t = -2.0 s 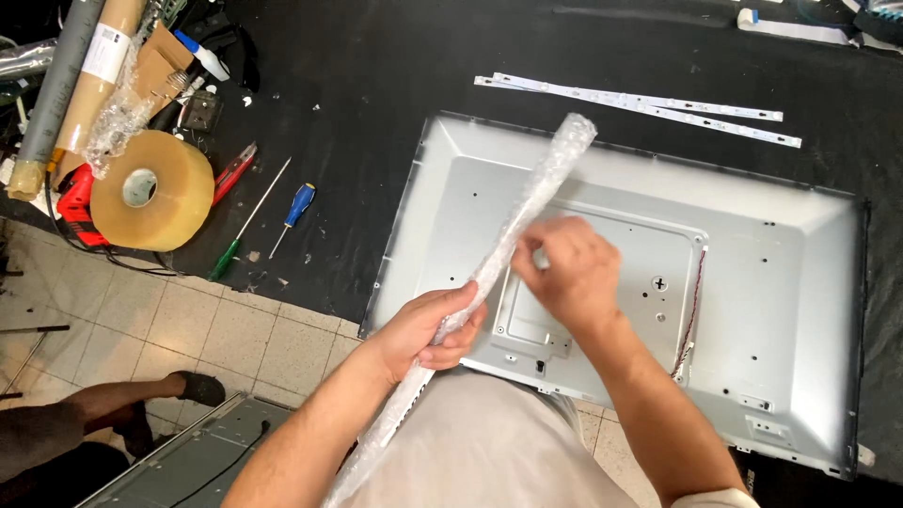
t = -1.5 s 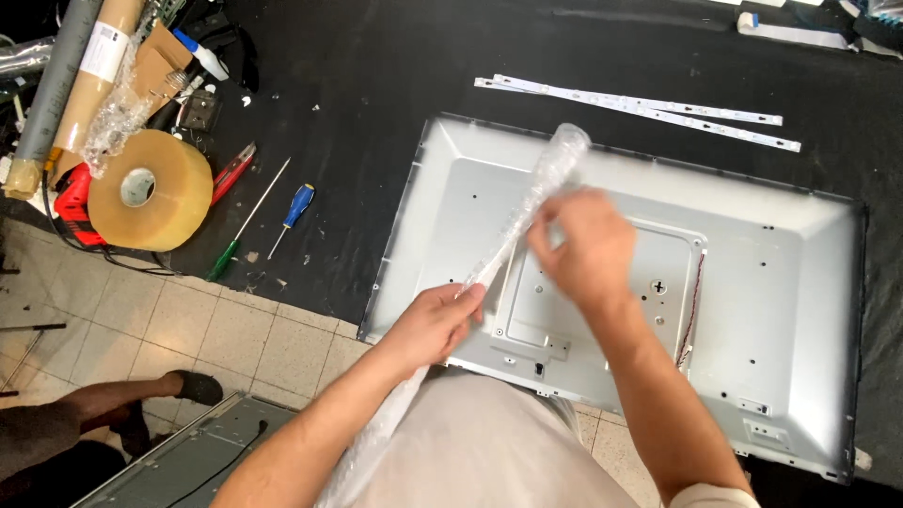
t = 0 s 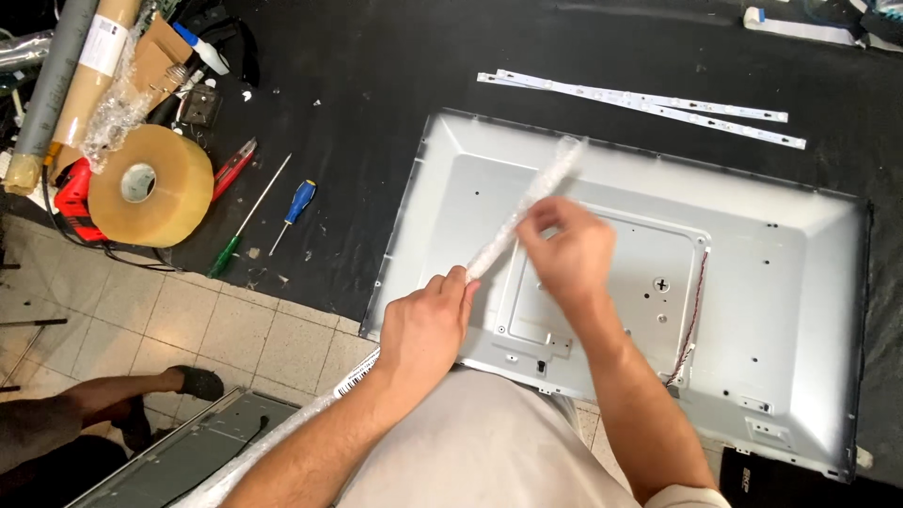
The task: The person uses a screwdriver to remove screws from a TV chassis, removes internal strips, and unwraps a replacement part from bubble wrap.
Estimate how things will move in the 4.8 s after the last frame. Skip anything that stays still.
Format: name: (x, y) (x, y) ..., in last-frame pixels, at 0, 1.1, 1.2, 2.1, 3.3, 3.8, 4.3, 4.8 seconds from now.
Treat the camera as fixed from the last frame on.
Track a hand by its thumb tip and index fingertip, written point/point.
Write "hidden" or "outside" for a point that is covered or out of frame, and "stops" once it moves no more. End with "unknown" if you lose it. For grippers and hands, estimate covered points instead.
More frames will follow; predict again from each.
long bubble-wrapped LED strip pack: (477, 265) (457, 310) (457, 311) (448, 315) (448, 308) (452, 317) (430, 332) (457, 275)
left hand: (473, 286)/(459, 278) (464, 273)/(492, 296) (465, 275)/(492, 298) (479, 254)/(497, 255) (476, 265)/(489, 242) (472, 286)/(491, 274) (461, 278)/(471, 259) (451, 292)/(446, 263)
right hand: (531, 219)/(530, 217) (504, 246)/(509, 234) (504, 244)/(505, 235) (494, 254)/(494, 253) (486, 261)/(486, 258) (538, 210)/(541, 211) (484, 257)/(475, 248) (472, 258)/(473, 250)

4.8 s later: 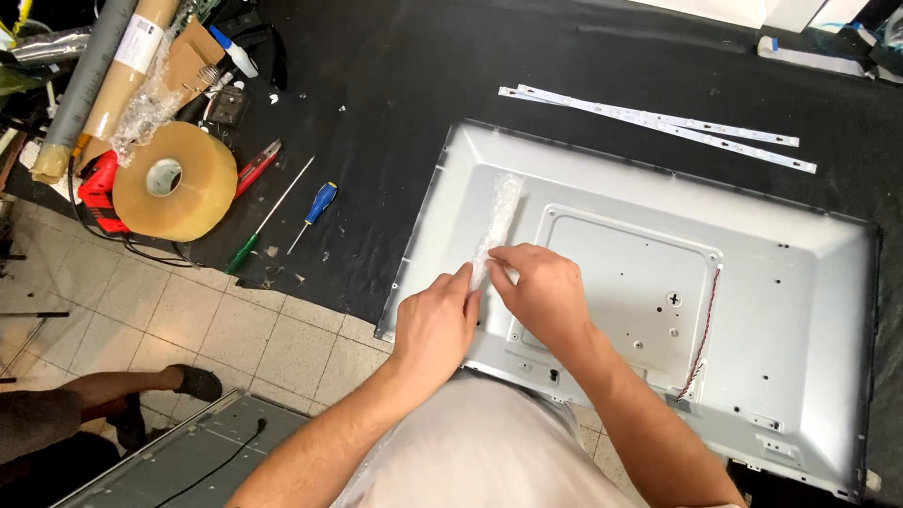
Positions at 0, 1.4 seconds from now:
long bubble-wrapped LED strip pack: (477, 279) (543, 359)
left hand: (472, 296)/(467, 268) (522, 366)/(482, 366)
right hand: (492, 264)/(493, 256) (555, 383)/(552, 388)

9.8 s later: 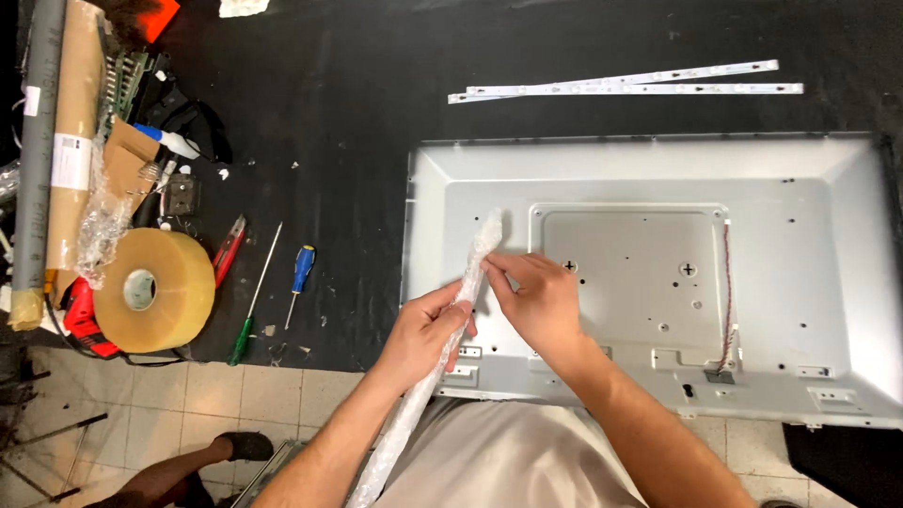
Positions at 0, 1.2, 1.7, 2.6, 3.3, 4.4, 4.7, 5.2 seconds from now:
long bubble-wrapped LED strip pack: (440, 356) (432, 379) (427, 379) (406, 398) (444, 349) (369, 404) (368, 422) (243, 488)
left hand: (465, 308)/(477, 278) (453, 324)/(461, 296) (452, 323)/(462, 297) (437, 344)/(459, 327) (460, 368)/(462, 332) (395, 343)/(416, 354) (402, 350)/(417, 368) (402, 375)/(423, 340)
right hand: (492, 265)/(487, 263) (477, 279)/(471, 284) (486, 267)/(483, 274) (467, 259)/(462, 261) (481, 265)/(476, 262) (493, 210)/(496, 207) (468, 259)/(460, 252) (468, 301)/(468, 306)

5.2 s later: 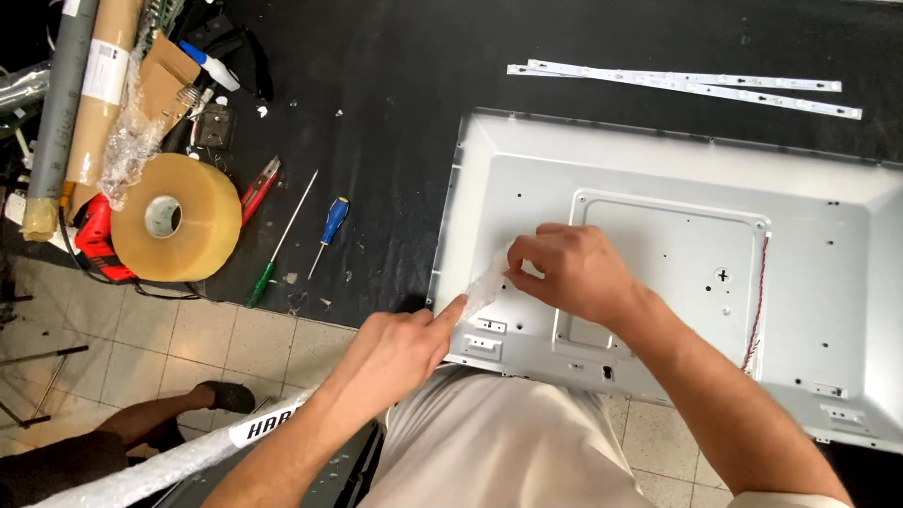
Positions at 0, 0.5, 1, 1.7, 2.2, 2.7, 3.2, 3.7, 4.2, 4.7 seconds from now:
long bubble-wrapped LED strip pack: (275, 421) (267, 428) (261, 435) (398, 293) (391, 311) (403, 322) (386, 335) (344, 327) (308, 322) (297, 315)
thin rubber band: hidden hidden hidden hidden hidden hidden hidden (379, 307) (336, 269) (297, 221)
left hand: (442, 333)/(465, 301) (441, 341)/(462, 305) (422, 340)/(443, 300) (431, 303)/(411, 288) (412, 306)/(407, 300) (431, 336)/(412, 313) (416, 318)/(413, 318) (330, 290)/(328, 291) (275, 273)/(283, 276) (279, 252)/(288, 257)
right hand: (516, 269)/(517, 273) (487, 251)/(494, 257) (472, 222)/(471, 222) (430, 267)/(427, 266) (428, 260)/(425, 260) (408, 279)/(405, 274) (412, 284)/(409, 264) (377, 280)/(371, 267) (347, 246)/(347, 250) (303, 199)/(301, 199)

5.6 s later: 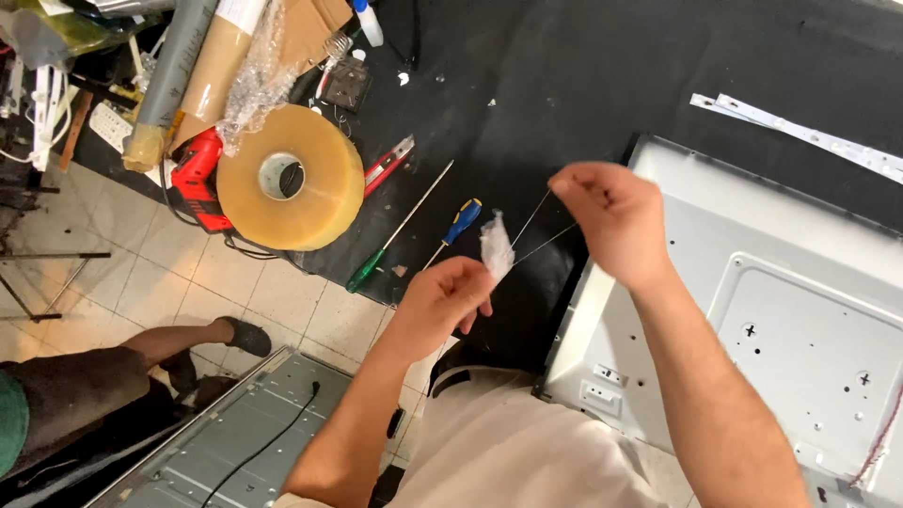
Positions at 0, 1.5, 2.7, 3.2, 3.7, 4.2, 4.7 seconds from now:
long bubble-wrapped LED strip pack: (487, 275) (587, 266) (564, 294) (490, 326) (525, 304) (548, 294) (563, 297)
left hand: (489, 280)/(489, 279) (583, 310)/(569, 278) (544, 365)/(521, 338) (480, 381)/(466, 370) (519, 384)/(503, 366) (542, 350)/(535, 350) (552, 325)/(551, 318)
right hand: (564, 182)/(563, 180) (612, 253)/(599, 257) (580, 258)/(583, 276) (507, 283)/(509, 285) (537, 263)/(549, 261) (538, 315)/(548, 296) (545, 340)/(547, 334)

